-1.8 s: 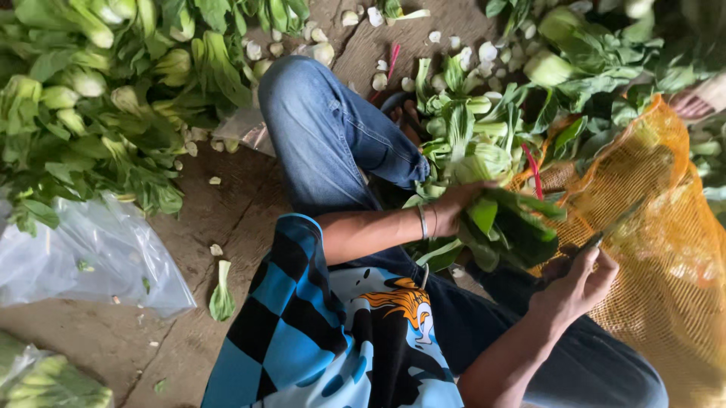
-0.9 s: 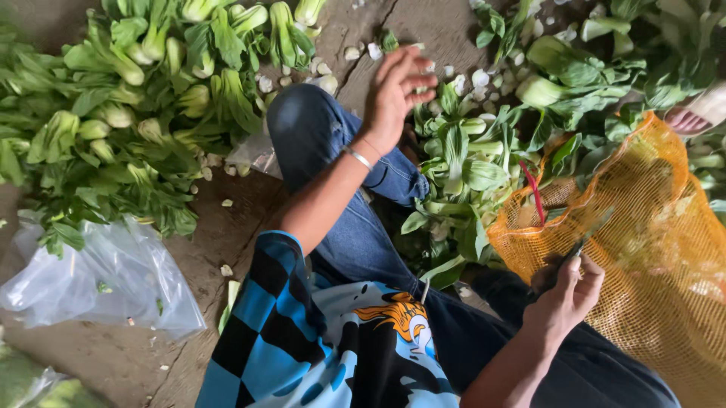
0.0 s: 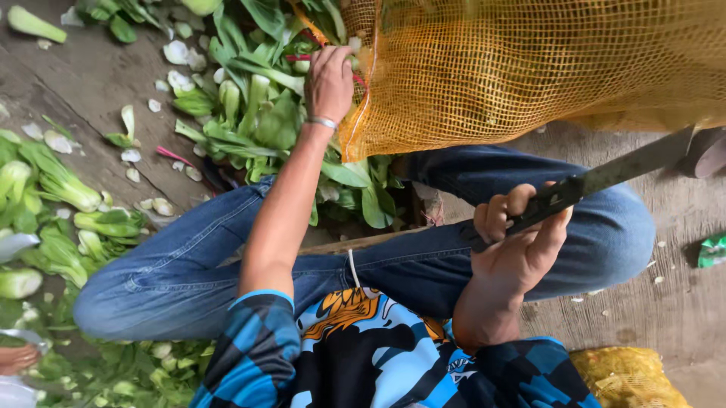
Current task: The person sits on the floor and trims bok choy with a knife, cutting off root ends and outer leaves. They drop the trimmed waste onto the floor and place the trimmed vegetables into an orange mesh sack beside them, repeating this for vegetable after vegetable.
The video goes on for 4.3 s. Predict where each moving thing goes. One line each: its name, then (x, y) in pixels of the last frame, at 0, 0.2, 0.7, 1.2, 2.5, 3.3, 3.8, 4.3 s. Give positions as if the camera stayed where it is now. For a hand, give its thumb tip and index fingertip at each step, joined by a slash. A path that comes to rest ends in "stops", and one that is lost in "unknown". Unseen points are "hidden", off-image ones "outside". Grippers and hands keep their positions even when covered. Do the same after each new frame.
black-handled knife: (584, 185) (586, 198) (589, 214) (596, 225) (332, 223) (289, 267) (290, 267) (292, 273)
bok choy head: hidden hidden hidden hidden (283, 180) (254, 230) (258, 238) (251, 255)
left hand: (348, 59)/(350, 48) (381, 63)/(383, 47) (436, 36)/(434, 2) unknown
right hand: (570, 217)/(547, 191) (573, 227)/(553, 201) (578, 234)/(560, 209) (584, 247)/(558, 223) (344, 246)/(355, 226) (311, 277)/(303, 262) (312, 277)/(305, 264) (314, 283)/(305, 270)

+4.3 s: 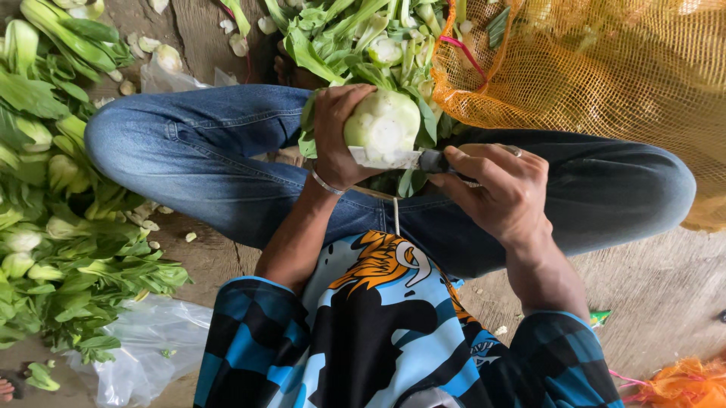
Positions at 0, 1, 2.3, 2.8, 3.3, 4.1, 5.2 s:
black-handled knife: (417, 160) (435, 150) (547, 102) (514, 115) (700, 210) (656, 315) (658, 320)
bok choy head: (381, 125) (397, 140) (403, 121) hidden hidden hidden hidden
left hand: (412, 149)/(368, 88) (413, 158)/(381, 103) (385, 102)/(411, 97) outside (401, 33)/(399, 30) (467, 45)/(479, 31) (502, 84)/(500, 76)
right hand: (429, 180)/(448, 157) (440, 170)/(462, 148) (549, 117)/(545, 114) (521, 133)/(520, 121) (691, 223)/(676, 196) (658, 340)/(654, 303) (652, 338)/(663, 311)

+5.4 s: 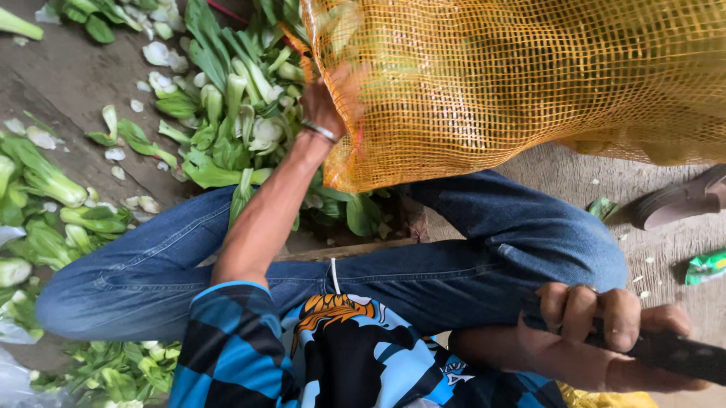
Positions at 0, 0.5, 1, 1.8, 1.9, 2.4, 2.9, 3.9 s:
black-handled knife: (669, 349) (614, 266) (570, 230) (276, 276) (274, 276) (277, 301) (281, 311) (388, 167)
bok choy head: hidden (283, 189) (267, 170) (238, 229) (244, 229) (303, 224) (293, 254) (348, 218)
left hand: (363, 89)/(360, 72) (291, 210)/(252, 183) (319, 185)/(296, 143) (267, 270)/(222, 201) (281, 264)/(222, 205) (312, 250)/(286, 203) (297, 287)/(286, 235) (215, 259)/(231, 234)
right hand: (690, 385)/(668, 342) (657, 308)/(625, 248) (609, 258)/(580, 203) (292, 288)/(289, 265) (292, 289)/(289, 266) (299, 311)/(288, 291) (303, 309)/(291, 291) (395, 207)/(346, 185)

